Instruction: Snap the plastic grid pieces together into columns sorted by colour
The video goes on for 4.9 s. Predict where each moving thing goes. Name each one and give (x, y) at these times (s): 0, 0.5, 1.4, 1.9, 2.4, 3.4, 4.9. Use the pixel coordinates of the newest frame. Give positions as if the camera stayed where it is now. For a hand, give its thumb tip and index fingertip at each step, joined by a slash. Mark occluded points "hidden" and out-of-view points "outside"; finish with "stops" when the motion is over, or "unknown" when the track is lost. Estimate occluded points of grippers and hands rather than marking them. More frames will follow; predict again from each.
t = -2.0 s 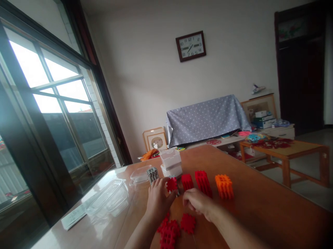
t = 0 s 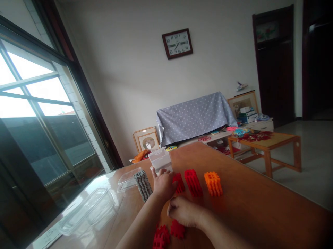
solid red plastic piece: (177, 229) (177, 229) (169, 200) (169, 190) (166, 183) (175, 177) (172, 178)
red open grid piece: (161, 238) (161, 238) (161, 238) (161, 238) (161, 238) (161, 238) (156, 209)
left hand: (176, 183)/(178, 178) (169, 186)/(171, 185) (166, 200)/(165, 194) (167, 197)/(164, 188) (165, 191)/(164, 179) (175, 180)/(174, 170) (156, 218)/(158, 199)
right hand: (173, 217)/(174, 217) (179, 212)/(180, 213) (171, 209)/(166, 193) (171, 189)/(174, 194) (172, 199)/(172, 204) (169, 212)/(170, 216) (165, 198)/(168, 206)

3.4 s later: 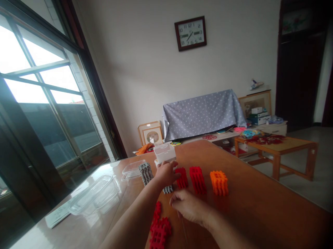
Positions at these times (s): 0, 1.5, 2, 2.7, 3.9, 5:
red open grid piece: (158, 236) (159, 201) (162, 192) (159, 189) (192, 168) (186, 173)
left hand: (179, 175)/(178, 165) (159, 209)/(162, 191) (162, 202)/(161, 187) (159, 195)/(157, 196) (155, 190)/(156, 192) (149, 208)/(151, 205)
right hand: (173, 205)/(173, 209) (169, 191)/(171, 199) (169, 191)/(172, 195) (166, 200)/(169, 182) (198, 171)/(199, 164) (159, 233)/(156, 216)

